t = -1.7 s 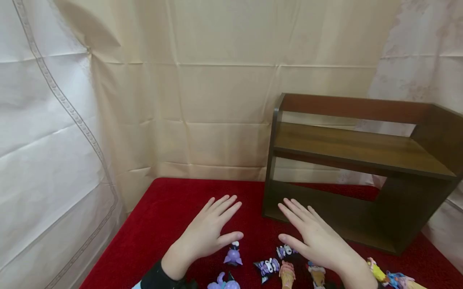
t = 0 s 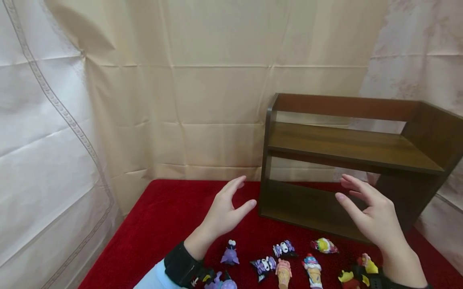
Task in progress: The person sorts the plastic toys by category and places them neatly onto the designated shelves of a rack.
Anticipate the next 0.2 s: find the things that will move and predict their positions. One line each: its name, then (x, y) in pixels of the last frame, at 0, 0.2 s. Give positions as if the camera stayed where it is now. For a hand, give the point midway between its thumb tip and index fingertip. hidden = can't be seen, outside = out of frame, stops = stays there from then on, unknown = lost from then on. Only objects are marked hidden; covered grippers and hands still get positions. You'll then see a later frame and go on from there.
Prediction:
right hand: (340, 187) (350, 185)

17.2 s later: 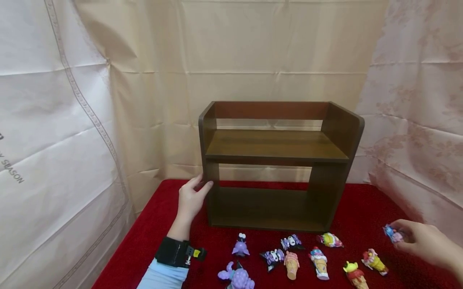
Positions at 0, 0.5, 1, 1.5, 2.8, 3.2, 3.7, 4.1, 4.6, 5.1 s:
blue and pink ice cream cone toy: (395, 235) (389, 206) (374, 192) (363, 184) (339, 148) (335, 142) (329, 141) stops
right hand: (391, 236) (383, 209) (372, 194) (360, 185) (340, 148) (334, 142) (329, 141) stops

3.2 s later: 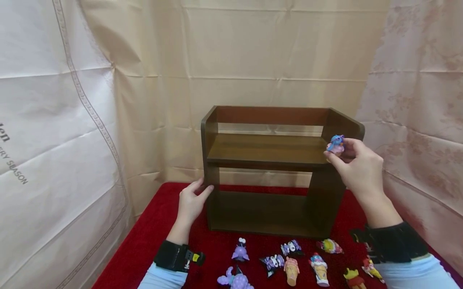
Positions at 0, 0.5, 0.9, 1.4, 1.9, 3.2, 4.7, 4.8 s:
blue and pink ice cream cone toy: (335, 147) (329, 146) (329, 147) (328, 148) (327, 146) stops
right hand: (335, 147) (330, 146) (329, 147) (333, 149) (330, 148) (329, 147) (348, 174) (350, 177)

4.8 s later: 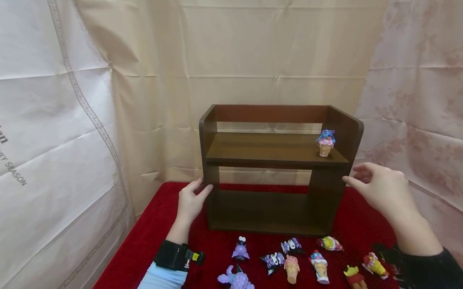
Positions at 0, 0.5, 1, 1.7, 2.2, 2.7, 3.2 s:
right hand: (350, 175) (363, 193) (370, 209) (370, 234) (371, 245) (372, 254) (369, 257)

